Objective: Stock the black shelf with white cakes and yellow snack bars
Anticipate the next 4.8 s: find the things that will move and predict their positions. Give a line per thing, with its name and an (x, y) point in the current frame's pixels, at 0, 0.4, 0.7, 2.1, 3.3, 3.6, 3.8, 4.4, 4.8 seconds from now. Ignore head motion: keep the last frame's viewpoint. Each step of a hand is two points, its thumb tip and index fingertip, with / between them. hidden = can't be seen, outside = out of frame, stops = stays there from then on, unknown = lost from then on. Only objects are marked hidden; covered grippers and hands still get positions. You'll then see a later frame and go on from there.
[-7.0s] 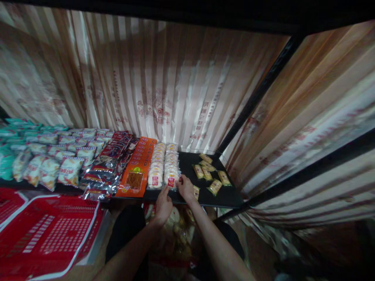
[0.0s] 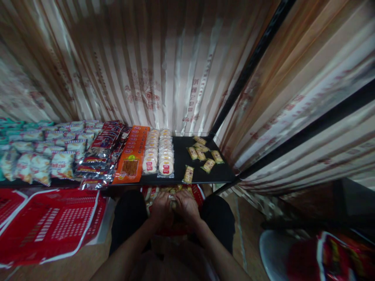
wrapped white cake with red label: (172, 199) (168, 197) (162, 195) (162, 166) (165, 164) stops
left hand: (170, 199)/(173, 198) (162, 195)/(165, 195) (157, 190)/(158, 190) (150, 178)/(147, 169) (153, 167)/(149, 159) (154, 168)/(150, 159) (154, 169)/(151, 160) (153, 159)/(149, 152) (155, 153)/(151, 148)
right hand: (177, 198)/(174, 199) (174, 192)/(173, 185) (167, 192)/(167, 191) (164, 166)/(166, 157) (164, 166)/(167, 157) (165, 163)/(168, 154) (165, 162)/(168, 153) (175, 153)/(179, 148) (170, 148)/(173, 144)

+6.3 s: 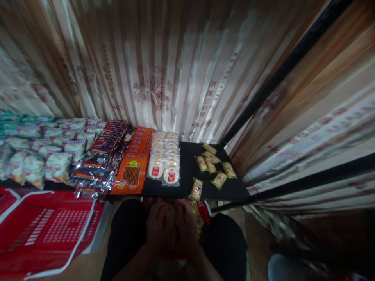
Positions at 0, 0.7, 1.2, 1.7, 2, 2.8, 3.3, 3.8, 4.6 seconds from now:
wrapped white cake with red label: hidden (170, 210) (168, 214) (165, 208) (161, 196) (155, 177) stops
left hand: (164, 213)/(168, 204) (164, 218)/(168, 208) (163, 219)/(164, 200) (161, 210)/(160, 205) (157, 198)/(155, 192) (156, 196)/(156, 181) (156, 193)/(157, 180) (157, 193)/(157, 179) (161, 220)/(162, 210)
right hand: (180, 206)/(176, 201) (171, 218)/(168, 212) (174, 220)/(170, 220) (169, 213)/(167, 206) (166, 197)/(167, 189) (162, 176)/(161, 171) (173, 180)/(173, 171) (174, 179)/(175, 170) (169, 209)/(165, 199)

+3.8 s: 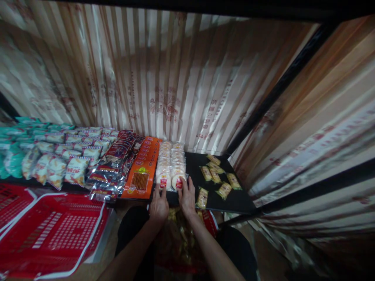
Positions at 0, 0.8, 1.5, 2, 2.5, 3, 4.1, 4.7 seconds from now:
wrapped white cake with red label: hidden hidden hidden hidden (172, 229) (178, 221) (183, 212) (168, 194)
left hand: (163, 200)/(164, 187) (167, 228)/(169, 219) (168, 237)/(169, 226) (164, 237)/(168, 229) (172, 222)/(178, 226) (176, 227)/(174, 217) (178, 233)/(184, 222) (164, 206)/(164, 194)
right hand: (180, 188)/(181, 179) (175, 217)/(171, 207) (173, 234)/(170, 222) (179, 232)/(176, 233) (179, 239)/(174, 235) (187, 236)/(183, 230) (191, 217)/(187, 213) (174, 193)/(172, 193)

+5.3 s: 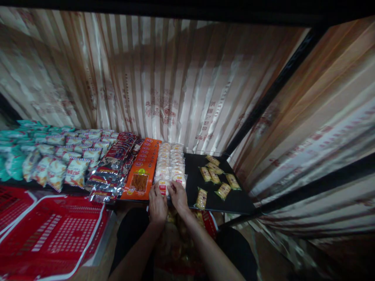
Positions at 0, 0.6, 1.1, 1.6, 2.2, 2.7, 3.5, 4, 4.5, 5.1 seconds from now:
wrapped white cake with red label: hidden hidden hidden hidden hidden hidden (176, 237) (175, 218) (181, 198) (179, 191)
left hand: (163, 195)/(159, 183) (163, 190)/(159, 179) (163, 193)/(158, 179) (165, 227)/(168, 220) (160, 220)/(161, 212) (168, 242)/(168, 224) (168, 245)/(175, 247) (167, 211)/(169, 200) (172, 205)/(173, 191) (174, 209)/(178, 195)
right hand: (170, 186)/(168, 182) (178, 187)/(178, 177) (177, 188)/(178, 178) (173, 219)/(169, 211) (167, 219)/(163, 209) (174, 214)/(168, 213) (177, 227)/(176, 229) (179, 225)/(174, 221) (184, 198)/(185, 200) (184, 192)/(184, 192)

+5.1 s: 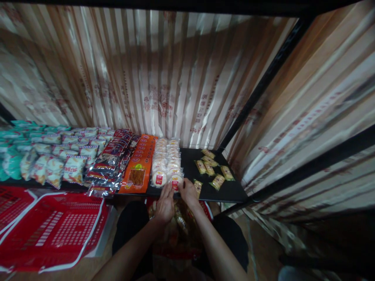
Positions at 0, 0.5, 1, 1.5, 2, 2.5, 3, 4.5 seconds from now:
left hand: (170, 200)/(174, 187) (170, 200)/(175, 187) (162, 193)/(160, 179) (160, 198)/(161, 183) (157, 216)/(163, 213) (159, 212)/(159, 204) unknown
right hand: (180, 184)/(180, 184) (179, 185)/(181, 178) (180, 184)/(181, 179) (179, 185)/(183, 176) (172, 212)/(167, 206) (166, 210)/(162, 206) (168, 205)/(164, 204) (169, 197)/(169, 195)

